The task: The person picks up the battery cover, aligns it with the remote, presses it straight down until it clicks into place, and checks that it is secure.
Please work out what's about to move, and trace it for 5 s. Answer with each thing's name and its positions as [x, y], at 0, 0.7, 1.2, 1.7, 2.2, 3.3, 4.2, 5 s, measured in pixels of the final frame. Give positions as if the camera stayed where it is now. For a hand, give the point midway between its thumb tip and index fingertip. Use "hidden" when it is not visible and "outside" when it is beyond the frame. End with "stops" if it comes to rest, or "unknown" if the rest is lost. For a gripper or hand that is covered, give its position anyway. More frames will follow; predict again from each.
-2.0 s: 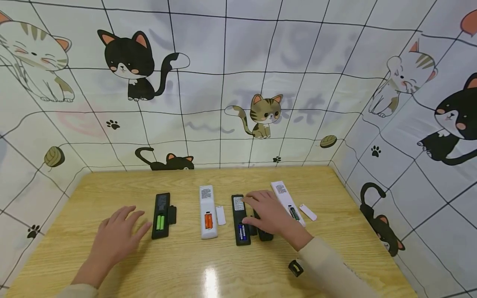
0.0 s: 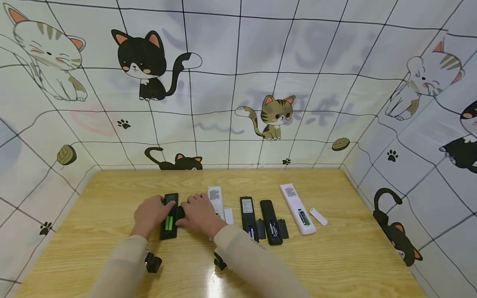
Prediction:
black remote with green batteries: [170, 215] [170, 216] [170, 216] [170, 215] [173, 216] [192, 214] [192, 217] [195, 220]
black battery cover: [180, 214] [181, 218] [182, 217] [183, 217] [192, 212] [191, 221] [192, 225] [194, 228]
left hand: [170, 205] [172, 206] [172, 208] [174, 208] [175, 204] [194, 199] [194, 201] [198, 205]
right hand: [182, 214] [184, 218] [184, 217] [185, 213] [192, 207] [192, 218] [192, 225] [197, 229]

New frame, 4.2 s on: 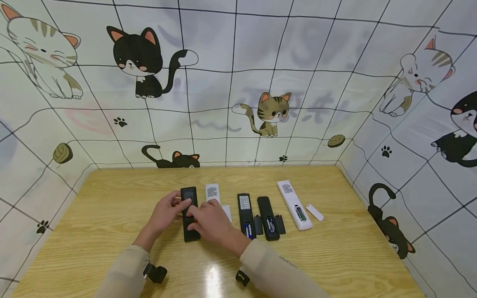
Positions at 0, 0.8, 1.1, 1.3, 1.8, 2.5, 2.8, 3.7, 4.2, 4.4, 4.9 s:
right hand: [190, 222] [195, 225] [195, 226] [195, 225] [196, 221] [198, 216] [199, 217] [199, 218] [198, 218] [198, 217] [196, 213]

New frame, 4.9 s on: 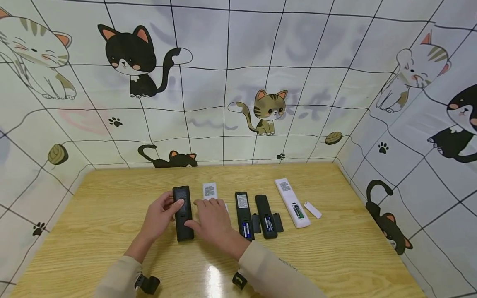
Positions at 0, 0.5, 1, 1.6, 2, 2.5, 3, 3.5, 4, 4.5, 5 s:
black remote with green batteries: [183, 214] [172, 210] [172, 212] [171, 214] stops
black battery cover: [184, 223] [170, 218] [169, 221] stops
white remote with orange batteries: [210, 192] [210, 192] [210, 192] [210, 192] [210, 192] [210, 192] [210, 192] [212, 210] stops
left hand: [184, 198] [173, 190] [172, 195] [172, 199] [171, 200] [171, 193] [200, 189] [212, 193] [212, 196] stops
right hand: [193, 213] [201, 210] [207, 211] [207, 213] [208, 214] [216, 210] [228, 209] [228, 209] [228, 208] [225, 211] [226, 212]

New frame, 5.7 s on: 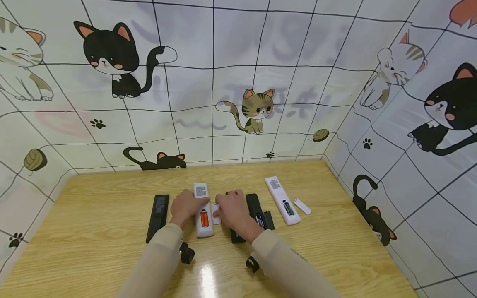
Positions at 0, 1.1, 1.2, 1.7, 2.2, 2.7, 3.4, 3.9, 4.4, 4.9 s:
white battery cover: [215, 214] [213, 217] [211, 219] [207, 223] stops
left hand: [204, 201] [206, 191] [207, 191] stops
right hand: [218, 210] [215, 213] [213, 216] [209, 220] [211, 221] [211, 219] [214, 212] [212, 215] stops

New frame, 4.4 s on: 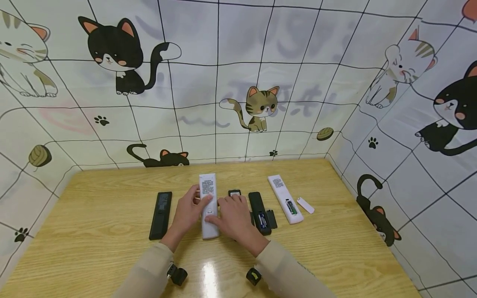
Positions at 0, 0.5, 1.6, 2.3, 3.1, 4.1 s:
white remote with orange batteries: [209, 206] [209, 206] [208, 206] [196, 206] [190, 211] [187, 213]
white battery cover: [210, 221] [210, 221] [210, 221] [197, 219] [190, 222] [187, 224]
left hand: [212, 191] [213, 191] [211, 191] [198, 190] [191, 199] [187, 199]
right hand: [215, 214] [214, 215] [215, 215] [218, 209] [228, 209] [228, 211]

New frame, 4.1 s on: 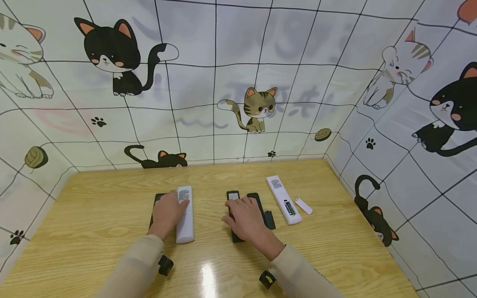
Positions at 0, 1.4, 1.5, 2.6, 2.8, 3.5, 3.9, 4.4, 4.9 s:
black remote with white label: [233, 196] [233, 196] [233, 196] [239, 219] [238, 219] [237, 217] [233, 214] [226, 209] [223, 209]
black battery cover: [249, 220] [249, 220] [249, 220] [249, 219] [248, 219] [248, 219] [246, 218] [241, 212] [230, 218]
left hand: [185, 201] [223, 201] [225, 201] [239, 202] [238, 202] [237, 204] [235, 200] [229, 195] [226, 196]
right hand: [226, 212] [255, 215] [254, 216] [250, 221] [250, 221] [249, 221] [248, 216] [243, 210] [232, 216]

